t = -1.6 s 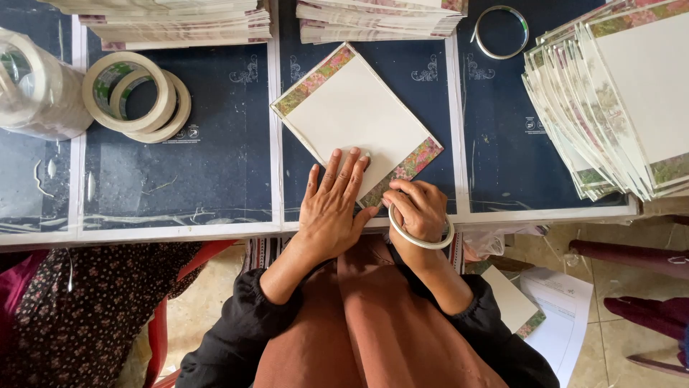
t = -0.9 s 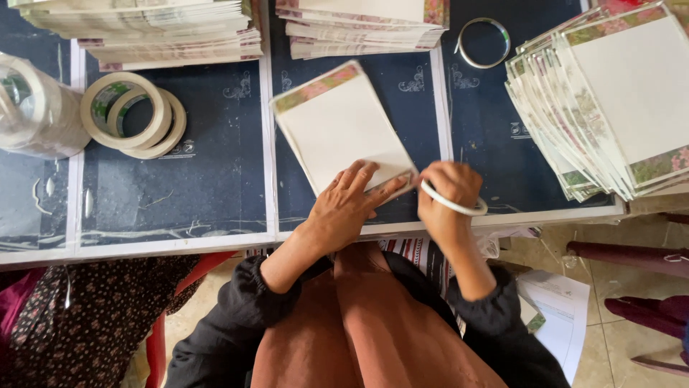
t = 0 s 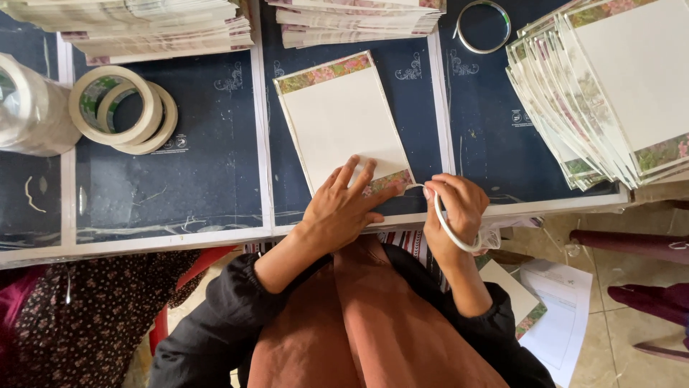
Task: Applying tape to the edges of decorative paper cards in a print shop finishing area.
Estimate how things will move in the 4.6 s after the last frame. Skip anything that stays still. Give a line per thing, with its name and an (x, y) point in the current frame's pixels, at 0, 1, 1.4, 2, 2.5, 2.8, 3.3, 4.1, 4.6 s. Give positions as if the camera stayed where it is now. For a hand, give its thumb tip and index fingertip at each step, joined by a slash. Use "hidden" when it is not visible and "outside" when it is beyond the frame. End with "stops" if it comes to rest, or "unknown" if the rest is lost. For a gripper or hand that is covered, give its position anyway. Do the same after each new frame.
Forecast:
thin white tape roll: (456, 221) (437, 269) outside outside (463, 237) (402, 236) (423, 233) (489, 193) (391, 255)
floral-bordered white card: (344, 129) (380, 166) (631, 137) (635, 88) stops
floral-bordered white card: outside outside outside outside (389, 133) (390, 135) (390, 135) (382, 123) (336, 137)
left hand: (387, 221)/(401, 185) (349, 136)/(331, 84) (313, 27)/outside outside (392, 193)/(414, 153) (351, 191)/(358, 140) (354, 219)/(357, 146) (323, 176)/(330, 126) (305, 163)/(298, 124)
right hand: (426, 186)/(426, 185) (401, 252)/(427, 218) (665, 240)/outside outside (429, 206)/(424, 197) (366, 217)/(357, 214) (383, 199)/(387, 182) (452, 162)/(455, 149) (338, 240)/(359, 213)

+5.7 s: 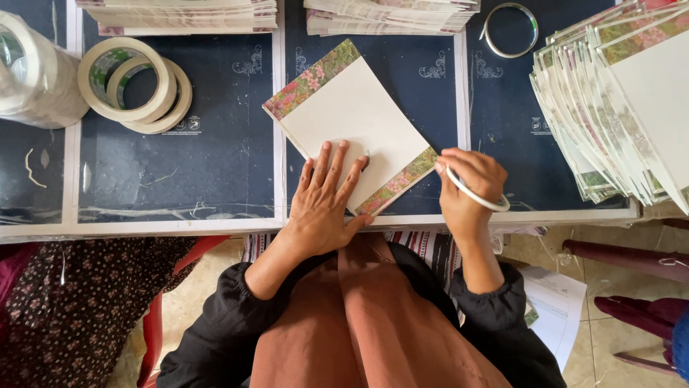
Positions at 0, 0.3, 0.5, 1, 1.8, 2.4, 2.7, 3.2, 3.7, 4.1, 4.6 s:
thin white tape roll: (477, 190) (471, 191) (431, 242) (417, 240) (518, 160) (406, 255) (417, 242) (458, 210) (483, 191) (485, 212) (483, 224)
floral-bordered white card: (350, 129) (351, 124) (396, 122) (402, 134) (399, 134) (370, 126) (370, 126) (369, 126) stops
left hand: (372, 223)/(363, 158) (362, 218)/(376, 175) (327, 173)/(336, 130) (373, 221)/(372, 159) (381, 219)/(371, 159) (363, 190)/(376, 151) (371, 215)/(377, 165) (374, 215)/(370, 162) (404, 202)/(429, 171) (425, 212)/(441, 171) (432, 196)/(443, 155)
right hand: (441, 162)/(439, 157) (437, 165)/(434, 158) (393, 215)/(397, 212) (386, 210)/(384, 207) (476, 136)/(480, 137) (356, 231)/(376, 213) (381, 211)/(383, 208) (428, 181)/(427, 180) (451, 159)/(456, 160) (457, 175)/(458, 172) (453, 183)/(455, 182)

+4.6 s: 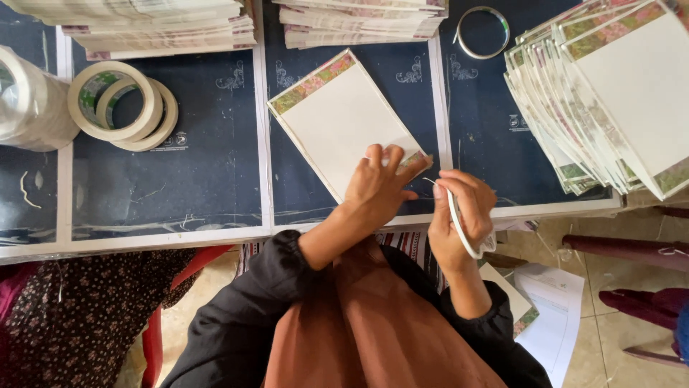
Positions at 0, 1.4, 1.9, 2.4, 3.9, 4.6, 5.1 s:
thin white tape roll: (463, 223) hidden (501, 308) hidden (493, 199) (503, 248) (488, 200)
floral-bordered white card: (350, 130) hidden (664, 111) stops
floral-bordered white card: hidden outside outside (384, 138) (386, 146) stops
left hand: (417, 199)/(425, 159) outside (348, 4)/outside (368, 194)/(401, 171) (351, 222)/(354, 150) (413, 233)/(425, 152) (412, 231)/(431, 164)

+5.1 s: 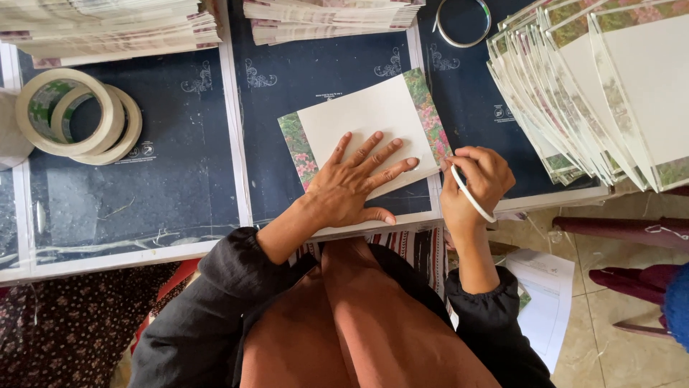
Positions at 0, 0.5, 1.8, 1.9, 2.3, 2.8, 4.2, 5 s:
thin white tape roll: (473, 193) (474, 198) (402, 245) (434, 228) (450, 218) (388, 261) (410, 242) (388, 240)
floral-bordered white card: (365, 141) (363, 146) (344, 133) (342, 133) (343, 131) (374, 145) (342, 129) (329, 131)
left hand: (395, 230)/(412, 159) (386, 243)/(413, 201) (345, 226)/(336, 156) (345, 226)/(336, 156) (338, 221)/(344, 172) (340, 222)/(345, 170) (301, 151)/(300, 107) (347, 218)/(344, 165)
right hand: (445, 157)/(449, 161) (449, 166)/(449, 137) (365, 210)/(368, 205) (402, 200)/(405, 194) (417, 183)/(419, 176) (352, 230)/(352, 223) (363, 215)/(383, 202) (351, 208)/(352, 209)

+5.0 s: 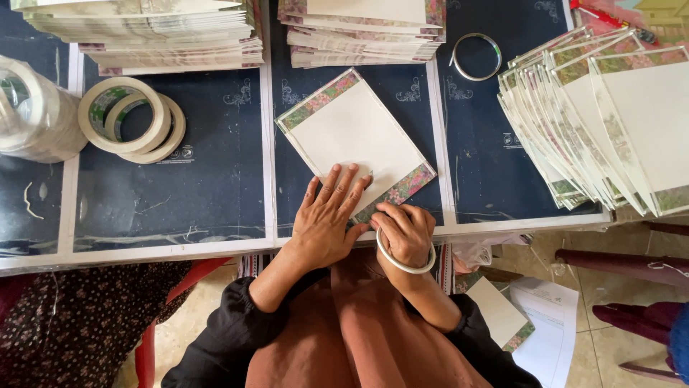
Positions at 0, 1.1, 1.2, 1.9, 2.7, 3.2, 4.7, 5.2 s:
thin white tape roll: (406, 249) (463, 220) (456, 226) (472, 260) outside outside (496, 203) (425, 244)
floral-bordered white card: (355, 147) (350, 150) (348, 150) (394, 214) (671, 142) (621, 112) stops
floral-bordered white card: (364, 10) (364, 10) (364, 10) (364, 10) outside (401, 154) (388, 153) (366, 137)
left hand: (366, 228)/(367, 178) (397, 218)/(414, 189) (399, 216)/(415, 188) (361, 201)/(357, 136) (332, 10)/outside (388, 205)/(415, 172) (353, 224)/(355, 164) (363, 230)/(362, 178)
right hand: (372, 218)/(373, 219) (437, 190)/(437, 187) (432, 195)/(431, 194) (431, 250)/(446, 224) outside (620, 195)/(657, 186) (461, 173)/(465, 165) (383, 221)/(401, 211)

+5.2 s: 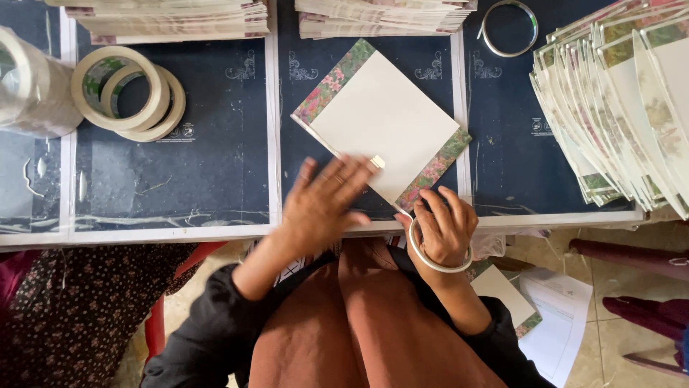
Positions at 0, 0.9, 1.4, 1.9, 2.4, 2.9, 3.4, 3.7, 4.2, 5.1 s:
thin white tape roll: (439, 244) (413, 242) (479, 199) (443, 263) (409, 268) (404, 259) (524, 218) (513, 222) (412, 258) (474, 196)
floral-bordered white card: (381, 126) (368, 130) (366, 133) (382, 142) (412, 155) (409, 154) (408, 154) (407, 145) (371, 126) (367, 127)
left hand: (372, 225)/(374, 169) (375, 224)/(370, 158) (373, 225)/(374, 163) (355, 200)/(358, 158) (355, 206)/(358, 148) (366, 224)/(354, 153) (368, 222)/(357, 156) (352, 199)/(347, 138) (362, 199)/(375, 153) (385, 214)/(376, 151)
right hand: (395, 217)/(414, 206) (379, 213)/(380, 209) (444, 168)/(449, 165) (392, 226)/(411, 217) (360, 236)/(373, 215) (373, 216)/(376, 217) (490, 184)/(491, 184) (483, 183)/(488, 178) (368, 230)/(384, 217) (436, 172)/(439, 169)

